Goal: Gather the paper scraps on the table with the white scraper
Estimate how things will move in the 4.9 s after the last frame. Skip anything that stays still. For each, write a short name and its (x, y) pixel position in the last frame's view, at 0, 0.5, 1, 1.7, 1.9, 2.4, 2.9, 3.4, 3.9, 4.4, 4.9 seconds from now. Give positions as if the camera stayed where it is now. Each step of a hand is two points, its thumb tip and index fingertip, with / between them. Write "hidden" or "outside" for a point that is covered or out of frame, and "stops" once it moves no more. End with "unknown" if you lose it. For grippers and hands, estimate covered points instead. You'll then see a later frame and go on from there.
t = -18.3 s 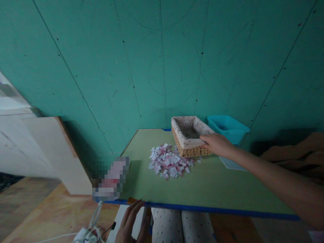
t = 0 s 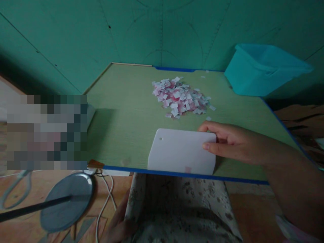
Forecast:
wicker basket with floral liner: hidden (179, 209) (177, 209) (175, 210) (172, 211) (166, 212) (151, 210) (152, 209) (140, 204) (145, 205) (146, 206)
white plastic scraper: (182, 151) (181, 149) (182, 139) (181, 147) (181, 144) (180, 138) (177, 135) (172, 134) (147, 136) (147, 143) (147, 144)
right hand: (204, 149)/(198, 145) (205, 144)/(199, 140) (200, 135)/(197, 131) (200, 142)/(194, 136) (200, 138)/(195, 134) (198, 133)/(195, 128) (194, 131)/(191, 124) (187, 129)/(186, 125) (161, 130)/(161, 127) (163, 137)/(161, 132) (163, 138)/(161, 133)

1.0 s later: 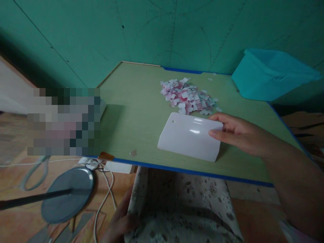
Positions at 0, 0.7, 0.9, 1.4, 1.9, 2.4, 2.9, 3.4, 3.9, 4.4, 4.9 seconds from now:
wicker basket with floral liner: (181, 205) (179, 206) (177, 206) (171, 207) (156, 204) (157, 204) (145, 198) (150, 199) (151, 200) (151, 194) (152, 195)
white plastic scraper: (190, 137) (189, 144) (189, 142) (188, 136) (185, 133) (180, 131) (156, 132) (156, 139) (157, 139) (159, 143) (158, 145)
left hand: (137, 217)/(138, 180) (135, 215)/(137, 179) (134, 216)/(138, 185) (126, 218)/(132, 184) (113, 210)/(120, 181) (114, 213)/(120, 184) (97, 211)/(106, 184) (101, 207)/(112, 176) (101, 209)/(112, 178) (102, 207)/(112, 179) (103, 204)/(114, 178)
right hand: (209, 133)/(206, 130) (209, 140)/(203, 135) (209, 137)/(203, 133) (207, 131)/(203, 127) (203, 129)/(199, 123) (196, 127)/(194, 123) (170, 127)/(169, 124) (172, 133)/(169, 129) (173, 134)/(170, 130) (174, 134)/(171, 133) (174, 137)/(172, 134)

